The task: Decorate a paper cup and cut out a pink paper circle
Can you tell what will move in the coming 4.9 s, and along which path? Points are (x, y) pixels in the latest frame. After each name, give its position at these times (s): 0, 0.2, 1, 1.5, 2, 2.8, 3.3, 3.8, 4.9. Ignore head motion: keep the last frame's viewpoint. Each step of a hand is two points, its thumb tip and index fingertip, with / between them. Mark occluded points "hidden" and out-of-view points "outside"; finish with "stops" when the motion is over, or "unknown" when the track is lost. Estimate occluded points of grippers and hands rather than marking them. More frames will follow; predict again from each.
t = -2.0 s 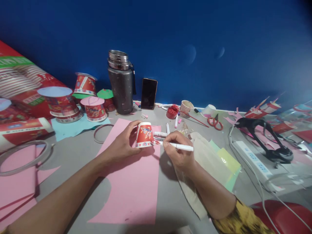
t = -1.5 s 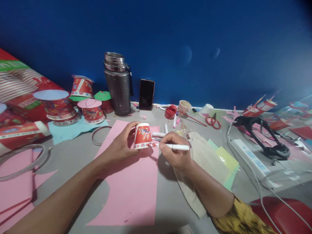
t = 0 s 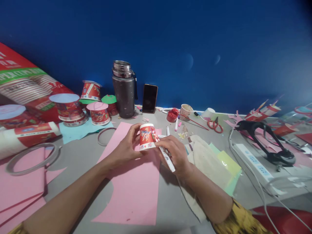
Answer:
white marker with red tip: (165, 155) (165, 157) (175, 150) (174, 150) (175, 149) (173, 150) (178, 144) (173, 150) (179, 142)
right hand: (157, 150)/(154, 146) (157, 152)/(153, 147) (163, 147)/(162, 151) (162, 147)/(162, 151) (163, 146)/(163, 150) (162, 147)/(162, 152) (167, 141)/(166, 143) (161, 148)/(161, 152) (168, 141)/(168, 144)

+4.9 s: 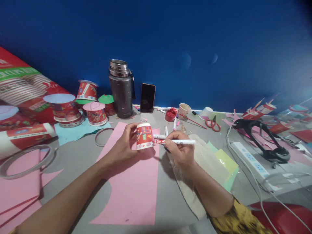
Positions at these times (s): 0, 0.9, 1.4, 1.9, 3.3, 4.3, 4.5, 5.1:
white marker with red tip: (177, 142) (176, 144) (175, 144) (176, 144) (174, 141) (160, 154) (171, 141) (161, 152)
right hand: (166, 140)/(166, 144) (164, 144)/(164, 147) (163, 145)/(164, 148) (164, 144)/(165, 146) (166, 138)/(165, 133) (155, 150)/(150, 147) (162, 141)/(163, 136) (157, 148)/(152, 145)

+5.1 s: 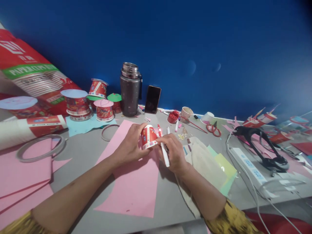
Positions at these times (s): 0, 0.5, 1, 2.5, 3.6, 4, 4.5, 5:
white marker with red tip: (164, 149) (171, 142) (169, 145) (169, 151) stops
left hand: (151, 146)/(151, 126) (154, 146)/(150, 125) (154, 147)/(146, 122) (153, 149)/(148, 126) stops
right hand: (160, 145)/(156, 142) (165, 140)/(166, 135) (163, 142)/(161, 140) (159, 148)/(158, 152) (161, 148)/(160, 152) stops

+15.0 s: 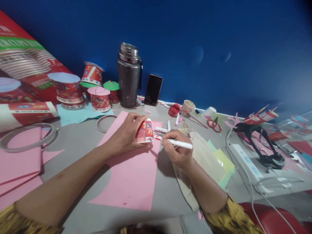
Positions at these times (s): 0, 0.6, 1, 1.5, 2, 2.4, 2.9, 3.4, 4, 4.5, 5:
red patterned paper cup: (145, 131) (145, 134) (150, 136) (150, 130) (148, 131) stops
white marker with red tip: (175, 142) (172, 135) (174, 134) (173, 131) (172, 134) (176, 142) (172, 147) stops
left hand: (151, 145)/(150, 118) (152, 142)/(150, 118) (150, 141)/(149, 117) (149, 139)/(151, 114) (152, 141)/(153, 119) (146, 139)/(151, 118) (147, 139)/(152, 121) (152, 142)/(152, 121) stops
right hand: (165, 139)/(163, 143) (164, 133)/(161, 131) (166, 130)/(161, 126) (167, 128)/(162, 124) (165, 131)/(160, 128) (164, 139)/(161, 138) (160, 142)/(158, 146) stops

